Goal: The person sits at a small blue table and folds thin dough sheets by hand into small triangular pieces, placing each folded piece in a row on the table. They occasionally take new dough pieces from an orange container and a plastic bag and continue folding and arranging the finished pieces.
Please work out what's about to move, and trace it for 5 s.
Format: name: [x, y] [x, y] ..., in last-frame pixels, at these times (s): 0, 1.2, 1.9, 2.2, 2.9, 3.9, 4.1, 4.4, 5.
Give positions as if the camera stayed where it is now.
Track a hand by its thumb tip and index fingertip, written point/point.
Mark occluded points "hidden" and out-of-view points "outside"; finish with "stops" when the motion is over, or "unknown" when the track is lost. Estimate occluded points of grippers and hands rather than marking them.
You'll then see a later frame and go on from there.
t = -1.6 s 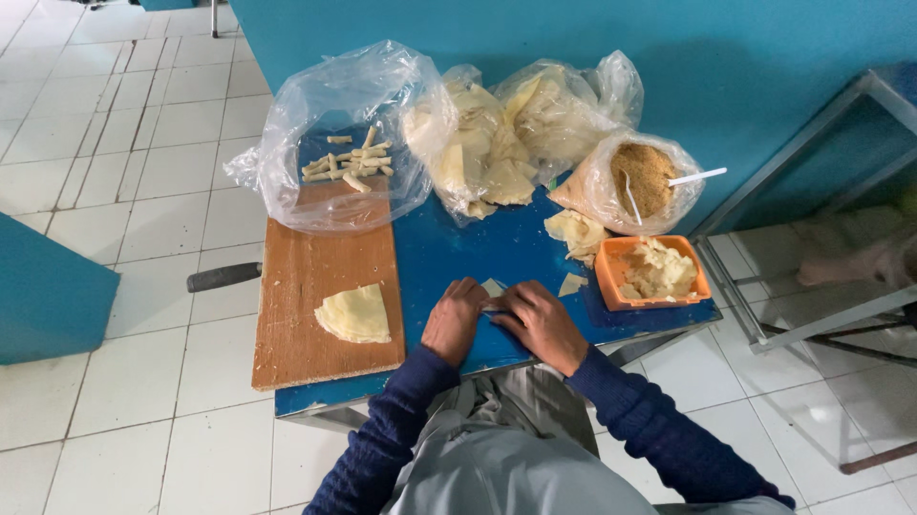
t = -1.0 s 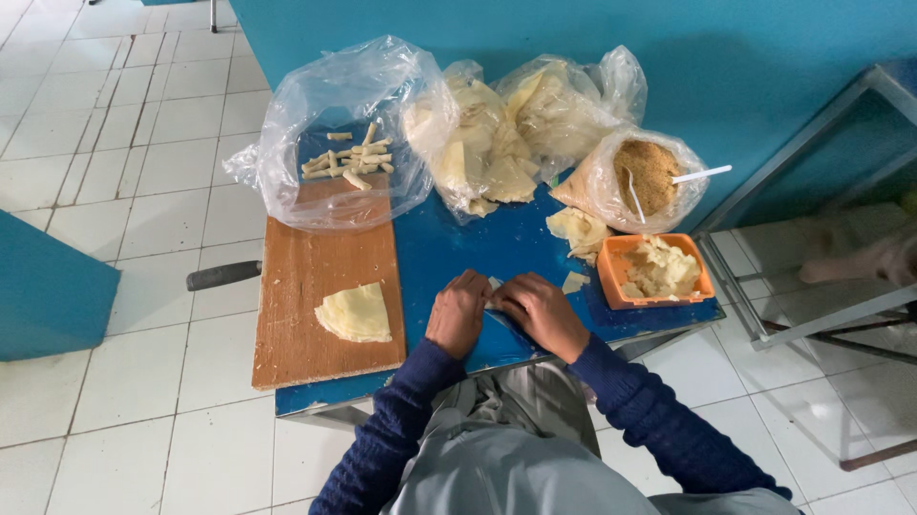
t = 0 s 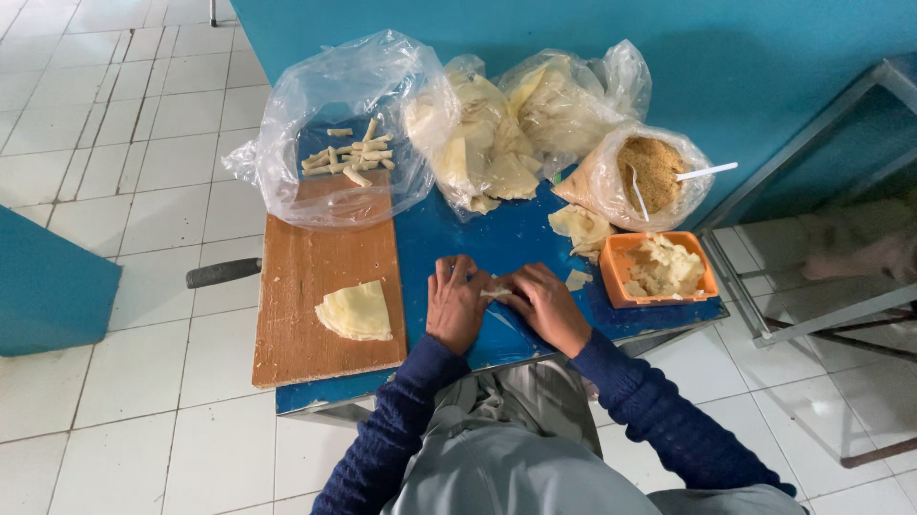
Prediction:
small rolled dough stick: [494, 292] [486, 280] [487, 301] [490, 318] [496, 327] [506, 332] [507, 333] [503, 332] [485, 328]
left hand: [487, 302]/[490, 286] [464, 295]/[476, 265] [483, 324]/[475, 293] [483, 321]/[492, 312] [492, 334]/[497, 322] [506, 338]/[510, 328] [508, 339]/[508, 330] [503, 339]/[504, 329] [481, 334]/[482, 319]
right hand: [499, 297]/[499, 283] [499, 284]/[489, 267] [503, 311]/[507, 289] [507, 345]/[518, 300] [614, 307]/[628, 296] [537, 356]/[518, 327] [546, 359]/[515, 334] [553, 354]/[523, 336] [496, 344]/[495, 296]

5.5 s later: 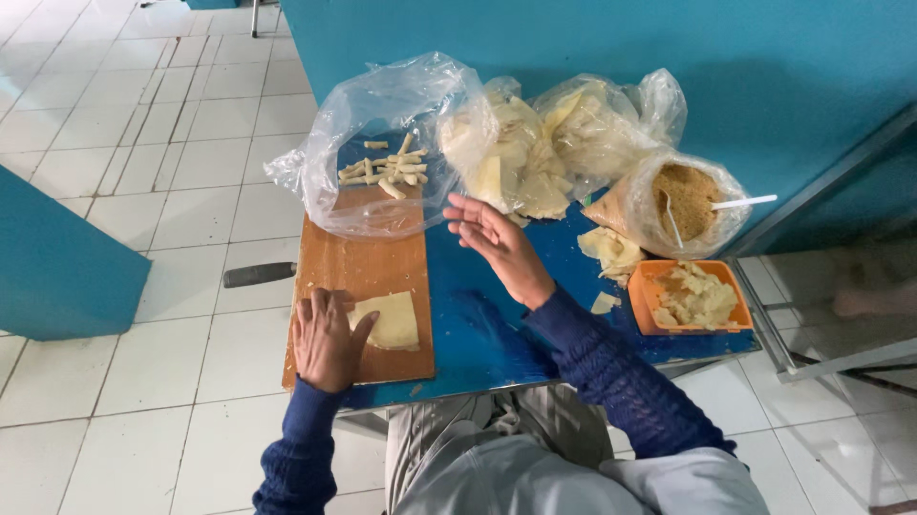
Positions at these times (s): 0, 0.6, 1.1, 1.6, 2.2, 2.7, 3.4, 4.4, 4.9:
stack of wedge-shaped dough sheets: [385, 320] [392, 320] [502, 329] [505, 312] [502, 319] [496, 325] [490, 329] stops
thin dough sheet: hidden hidden hidden hidden [519, 304] [542, 270] [530, 280] stops
thin dough sheet: hidden hidden hidden hidden hidden hidden hidden [550, 299] [529, 292]
left hand: [377, 318]/[350, 300] [379, 315]/[366, 304] [492, 319]/[481, 313] [507, 330]/[501, 305] [492, 320]/[494, 302] [482, 323]/[477, 313] [475, 327]/[473, 315] stops
right hand: [459, 225]/[449, 195] [561, 327]/[554, 288] [536, 376]/[541, 338] [512, 334]/[523, 316] [524, 322]/[519, 317] [564, 278]/[561, 268] [539, 303]/[528, 291] [555, 279]/[550, 291] [549, 317]/[533, 301]

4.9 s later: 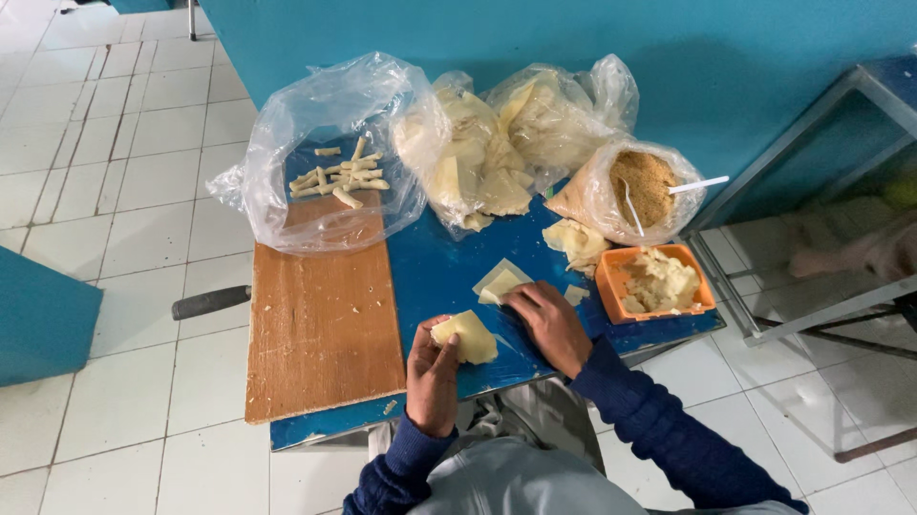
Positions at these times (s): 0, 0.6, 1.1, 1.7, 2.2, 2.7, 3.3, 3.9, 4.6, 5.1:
stack of wedge-shaped dough sheets: [467, 336] [468, 339] [471, 342] [470, 342] [476, 339] [481, 338] [473, 331] [474, 337] [464, 339] [397, 330]
thin dough sheet: [500, 289] [500, 292] [497, 291] [497, 291] [516, 298] [510, 306] [502, 328] [504, 333] [507, 326] [506, 325]
left hand: [452, 336]/[451, 321] [454, 336]/[452, 322] [458, 339]/[457, 324] [456, 340]/[454, 326] [465, 336]/[461, 321] [474, 335]/[467, 319] [482, 339]/[470, 317] [491, 346]/[472, 322] [456, 336]/[447, 315] [415, 338]/[399, 320]
right hand: [522, 313]/[505, 298] [522, 301]/[513, 286] [502, 308]/[502, 299] [504, 299]/[508, 295] [535, 282]/[525, 282] [526, 296]/[508, 285] [518, 322]/[515, 313] [521, 325]/[520, 321] [526, 329]/[521, 311] [536, 324]/[524, 310]

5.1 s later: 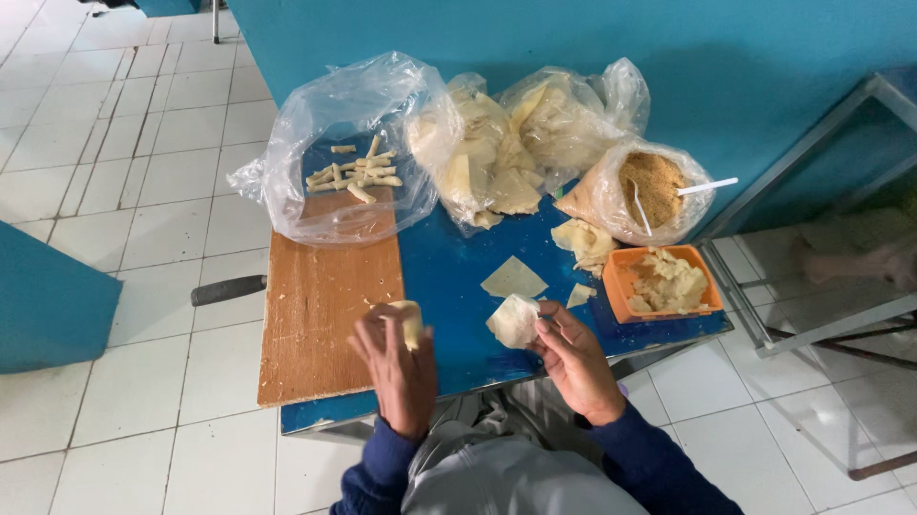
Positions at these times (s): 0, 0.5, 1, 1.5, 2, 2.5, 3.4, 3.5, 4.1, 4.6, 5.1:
thin dough sheet: [513, 322] [497, 335] [508, 333] [514, 338] [514, 333] [513, 334] [512, 334] [514, 329] [502, 338] [515, 337] [529, 283]
left hand: [422, 332]/[408, 314] [485, 337]/[500, 335] [492, 344]/[511, 323] [490, 349]/[510, 327] [494, 349]/[484, 320] [512, 344]/[510, 332] [492, 329]/[492, 336] [486, 329]/[487, 335] [475, 326]/[472, 332] [490, 332]/[489, 337] [456, 327]/[441, 310]
right hand: [542, 322]/[531, 308] [537, 339]/[524, 332] [519, 335]/[518, 312] [535, 327]/[529, 298] [541, 331]/[538, 286] [530, 342]/[535, 291] [542, 339]/[540, 330] [551, 336]/[551, 327] [604, 313]/[597, 294] [542, 340]/[526, 336] [536, 270]/[535, 270]

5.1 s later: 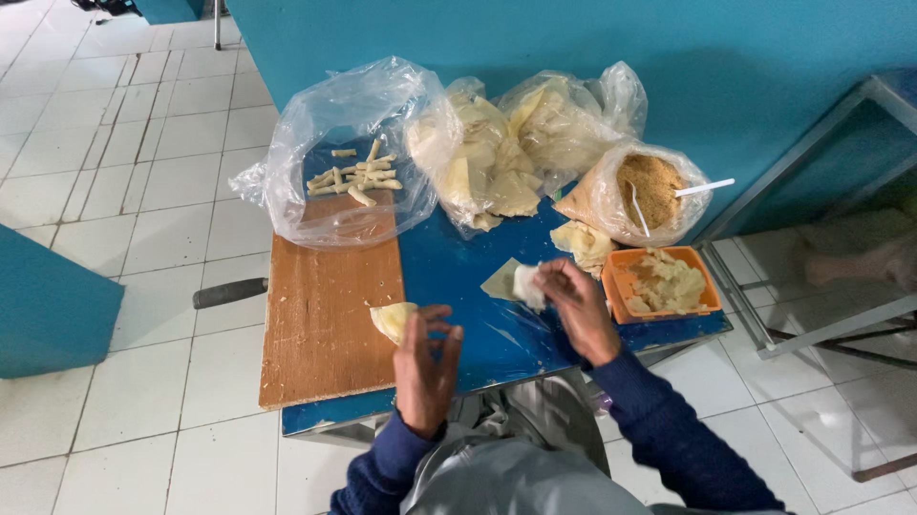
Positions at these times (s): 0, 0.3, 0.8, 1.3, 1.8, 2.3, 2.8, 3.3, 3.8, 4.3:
stack of wedge-shaped dough sheets: [396, 320] [402, 328] [406, 330] [459, 322] [477, 327] [472, 334] stops
thin dough sheet: [529, 285] [508, 283] stops
thin dough sheet: hidden hidden hidden hidden [498, 325] [509, 292] stops
thin dough sheet: hidden hidden hidden hidden hidden hidden hidden [504, 333] [515, 300] [512, 305]
left hand: [457, 328]/[441, 312] [398, 315]/[368, 291] [400, 322]/[385, 312] [438, 311]/[435, 307] [484, 330]/[476, 315] [457, 332]/[457, 322] [457, 334]/[466, 321] [490, 337]/[484, 324] [463, 335]/[469, 325] [457, 333]/[468, 320]
right hand: [536, 272]/[535, 272] [528, 301]/[515, 289] [527, 323]/[504, 309] [501, 332]/[498, 314] [509, 323]/[504, 326] [527, 307]/[524, 300] [524, 320]/[517, 306] [512, 334]/[505, 330] [542, 301]/[538, 292] [523, 334]/[516, 314]

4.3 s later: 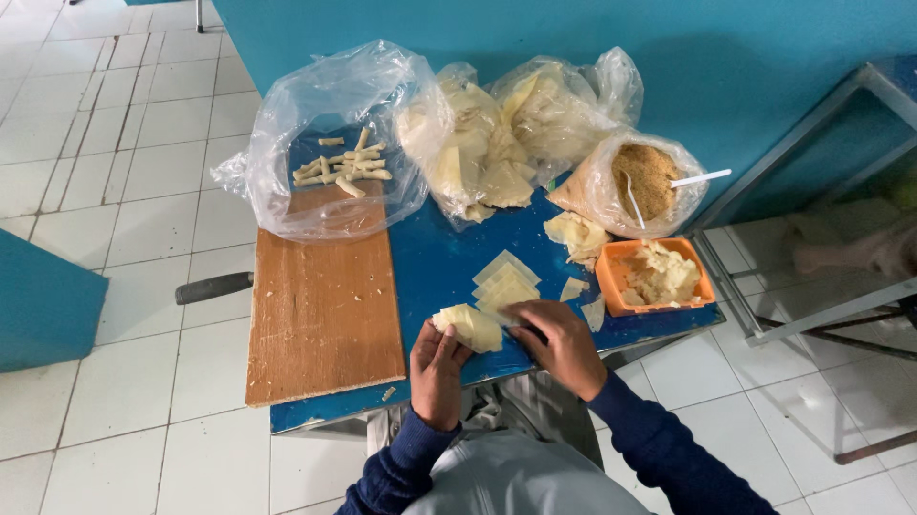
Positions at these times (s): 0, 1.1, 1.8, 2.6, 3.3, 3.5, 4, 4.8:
thin dough sheet: hidden hidden hidden [532, 289] [508, 309] stops
left hand: [449, 326]/[460, 312] [454, 333]/[459, 326] [467, 325]/[476, 327] [465, 333]/[463, 332] [467, 331]/[459, 328] [467, 325]/[469, 325] [459, 324]/[473, 329] [455, 337]/[441, 343]
right hand: [516, 326]/[509, 306] [528, 306]/[525, 296] [497, 351]/[501, 324] [543, 304]/[538, 293] [513, 340]/[516, 311] [489, 347]/[501, 320] [511, 319]/[508, 317] [534, 330]/[523, 316]

